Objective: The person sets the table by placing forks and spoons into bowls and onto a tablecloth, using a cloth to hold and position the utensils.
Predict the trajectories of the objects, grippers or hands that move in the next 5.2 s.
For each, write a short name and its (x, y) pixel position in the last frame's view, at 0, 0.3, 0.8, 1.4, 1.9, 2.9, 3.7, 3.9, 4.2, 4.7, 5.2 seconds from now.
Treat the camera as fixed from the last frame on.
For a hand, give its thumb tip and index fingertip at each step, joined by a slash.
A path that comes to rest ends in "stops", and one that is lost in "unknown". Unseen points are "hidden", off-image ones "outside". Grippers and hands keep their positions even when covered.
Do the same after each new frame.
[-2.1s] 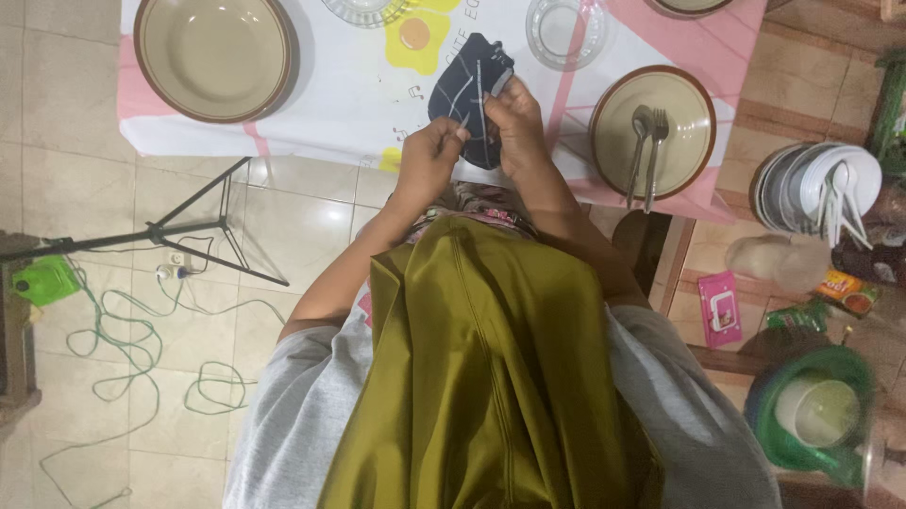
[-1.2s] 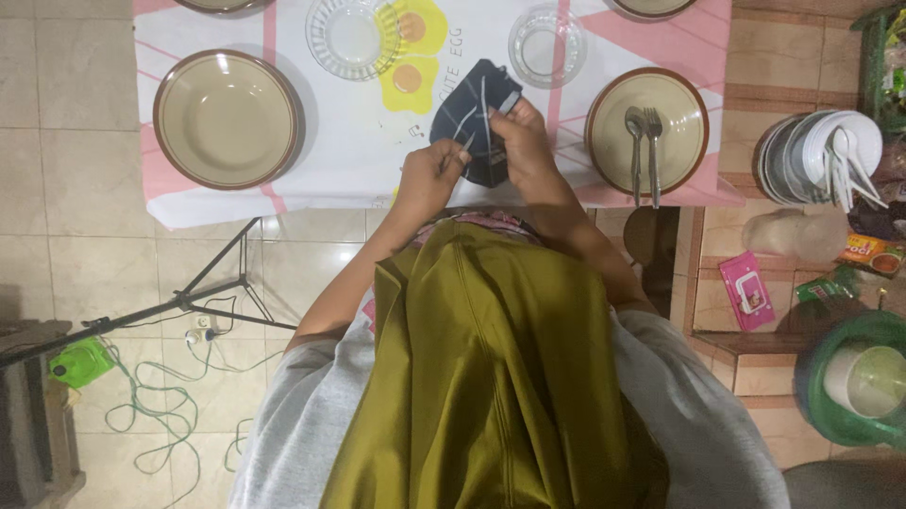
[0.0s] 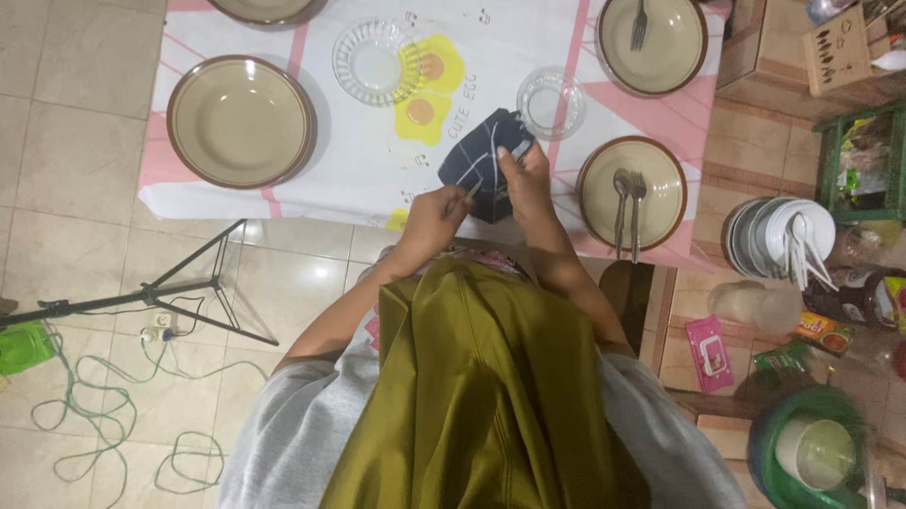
dark blue checked cloth: (486, 160) (480, 164) (481, 161) (488, 154) (472, 164) (489, 153) (498, 154) (502, 150) (480, 164) (502, 149) (491, 152)
right hand: (500, 149)/(505, 130) (493, 158)/(493, 141) (490, 154)/(489, 145) (503, 145)/(505, 130) (486, 159)/(479, 150) (506, 147)/(505, 138) (516, 147)/(515, 136) (520, 145)/(518, 136) (494, 158)/(491, 150) (518, 140)/(517, 130) (505, 147)/(505, 138)

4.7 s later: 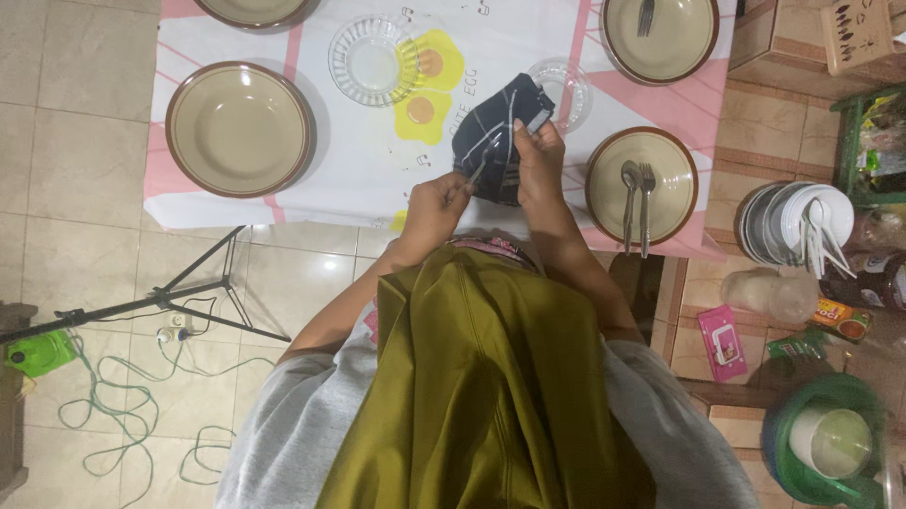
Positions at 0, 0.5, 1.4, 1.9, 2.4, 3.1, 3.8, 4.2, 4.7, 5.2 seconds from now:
dark blue checked cloth: (500, 133) (488, 137) (486, 135) (488, 135) (478, 145) (476, 143) (479, 138) (493, 132) (473, 152) (484, 154)
metal fork: (477, 171) (474, 170) (469, 169) (471, 167) (470, 167) (463, 168) (463, 169) (468, 168) (468, 141) (472, 149)
left hand: (470, 188)/(469, 190) (472, 183)/(469, 185) (465, 183)/(464, 184) (467, 180)/(465, 182) (466, 179)/(464, 178) (459, 182)/(457, 181) (459, 183)/(457, 183) (463, 183)/(461, 185) (462, 166)/(464, 169) (460, 157)/(449, 172)
right hand: (516, 122)/(514, 112) (502, 130)/(503, 121) (501, 126)/(500, 116) (502, 130)/(501, 118) (490, 142)/(488, 134) (487, 139)/(484, 131) (494, 131)/(490, 128) (511, 120)/(507, 113) (483, 145)/(477, 133) (490, 150)/(483, 134)

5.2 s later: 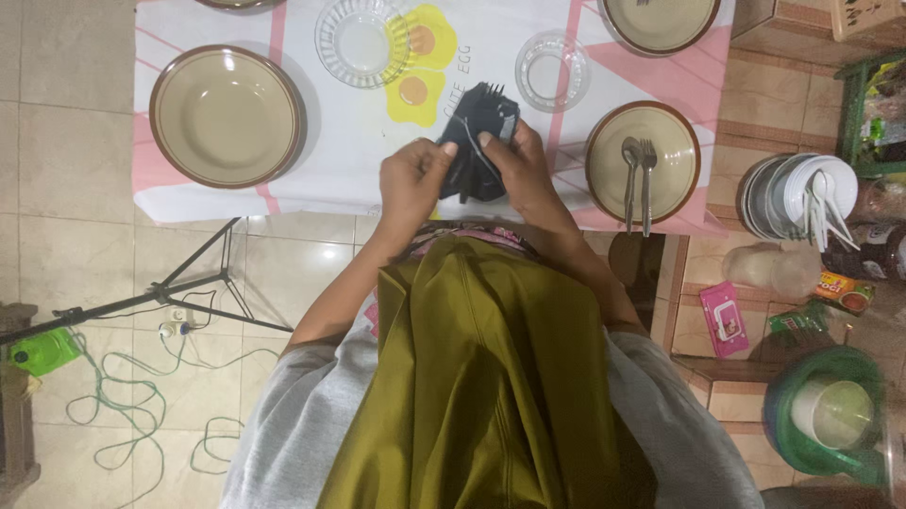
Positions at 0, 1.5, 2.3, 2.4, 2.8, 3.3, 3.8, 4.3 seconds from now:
dark blue checked cloth: (478, 141) (465, 172) (513, 124) (515, 121) (486, 126) (469, 142) (498, 118) (479, 130)
metal fork: (466, 137) (431, 143) (469, 127) (473, 127) (465, 130) (469, 127) (477, 134) (474, 132)
left hand: (453, 145)/(443, 161) (383, 105)/(382, 109) (414, 142)/(407, 132) (422, 151)/(419, 142) (429, 155)/(423, 151) (445, 163)/(432, 159) stops
right hand: (484, 138)/(477, 121) (464, 171)/(456, 153) (534, 107)/(533, 86) (533, 100)/(531, 81) (498, 114)/(497, 93) (470, 134)/(468, 121) (517, 103)/(513, 83) (488, 120)/(484, 105)

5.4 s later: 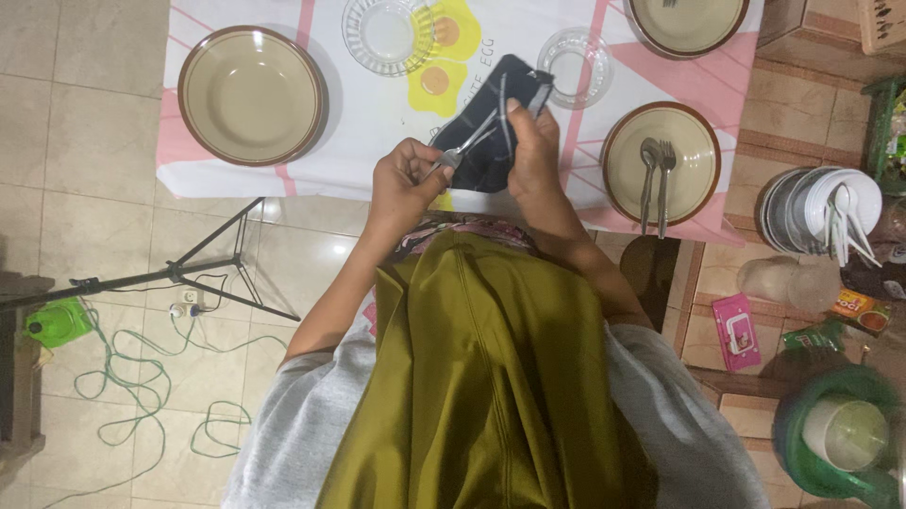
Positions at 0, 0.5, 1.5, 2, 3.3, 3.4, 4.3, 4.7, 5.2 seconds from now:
dark blue checked cloth: (494, 122) (513, 108) (485, 116) (489, 108) (502, 109) (507, 105) (522, 93) (464, 133) (486, 110)
metal fork: (478, 133) (484, 138) (472, 133) (474, 132) (481, 134) (481, 133) (486, 126) (476, 108) (477, 132)
left hand: (449, 170)/(438, 162) (447, 174)/(438, 166) (446, 165)/(436, 158) (446, 168)/(439, 159) (449, 170)/(441, 159) (448, 172)/(440, 161) (438, 155)/(439, 170) (451, 157)/(452, 158) (453, 169)/(450, 171)
right hand: (512, 103)/(505, 92) (532, 92)/(525, 79) (498, 101)/(495, 80) (511, 91)/(505, 76) (526, 93)/(517, 80) (534, 89)/(525, 74) (556, 77)/(549, 56) (474, 124)/(468, 118) (509, 96)/(501, 85)

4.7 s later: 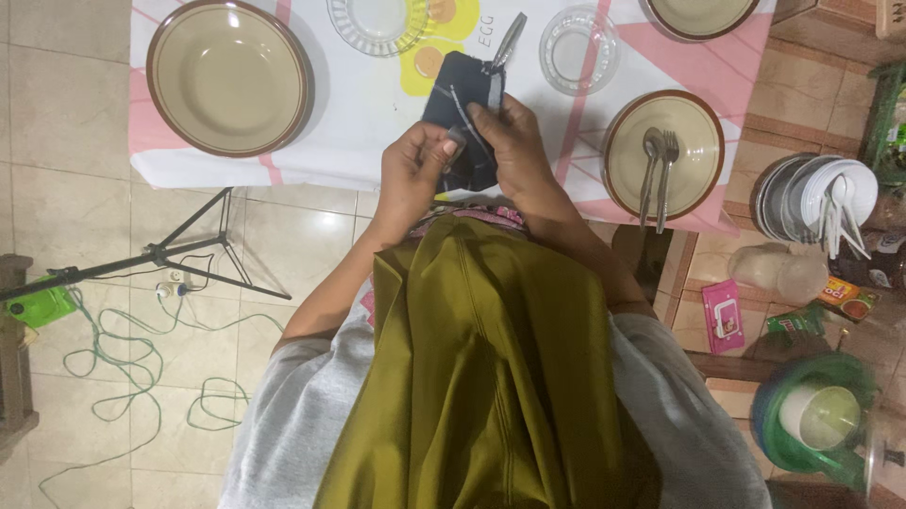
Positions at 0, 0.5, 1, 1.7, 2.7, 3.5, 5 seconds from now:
dark blue checked cloth: (466, 119) (488, 94) (489, 89) (475, 103) (464, 126) (510, 96) (478, 111)
metal fork: (478, 92) (480, 118) (481, 113) (479, 105) (477, 93) (450, 124) (463, 136)
left hand: (452, 144)/(453, 145) (454, 157)/(451, 159) (462, 156)/(457, 157) (455, 147)/(451, 147) (452, 140)/(445, 142) (410, 137)/(407, 129) (460, 146)/(457, 155)
right hand: (477, 109)/(470, 102) (513, 80)/(505, 68) (518, 71)/(512, 60) (492, 93)/(485, 87) (473, 117)/(465, 111) (524, 88)/(519, 71) (496, 88)/(484, 79)

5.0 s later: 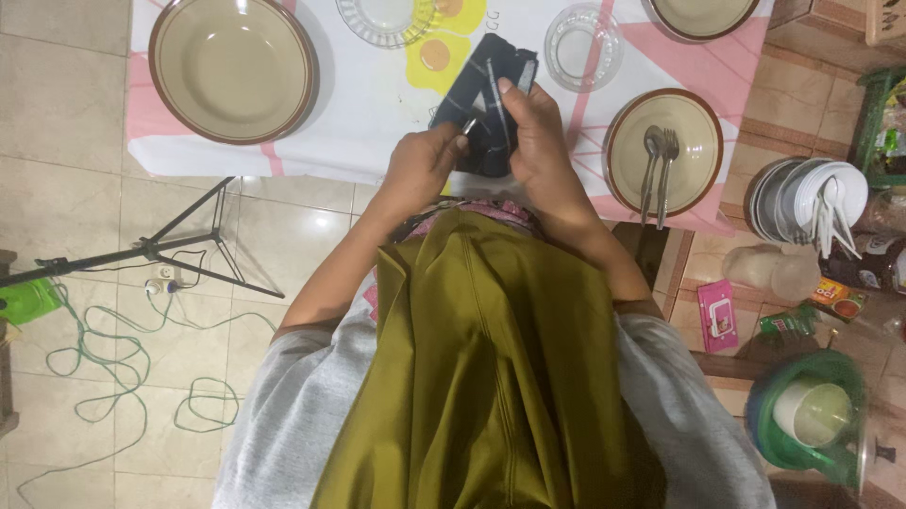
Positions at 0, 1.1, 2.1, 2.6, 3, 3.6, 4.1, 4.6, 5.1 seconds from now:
dark blue checked cloth: (484, 103) (471, 99) (488, 113) (513, 114) (505, 111) (576, 51) stops
metal fork: (467, 129) (458, 127) (413, 114) (423, 130) (425, 124) (438, 109) (427, 112) (402, 105) (388, 123)
left hand: (464, 139)/(460, 148) (451, 140)/(448, 149) (411, 127)/(420, 139) (422, 144)/(426, 141) (431, 133)/(433, 129) (446, 117)/(444, 111) (438, 130)/(438, 124) (409, 129)/(407, 121) (381, 138)/(377, 103)
right hand: (503, 81)/(490, 71) (490, 83)/(478, 85) (505, 122)/(527, 86) (500, 133)/(510, 109) (488, 132)/(498, 107) (460, 152)/(457, 150) (451, 152)/(444, 148) (420, 150)/(411, 143) (394, 166)/(397, 147)

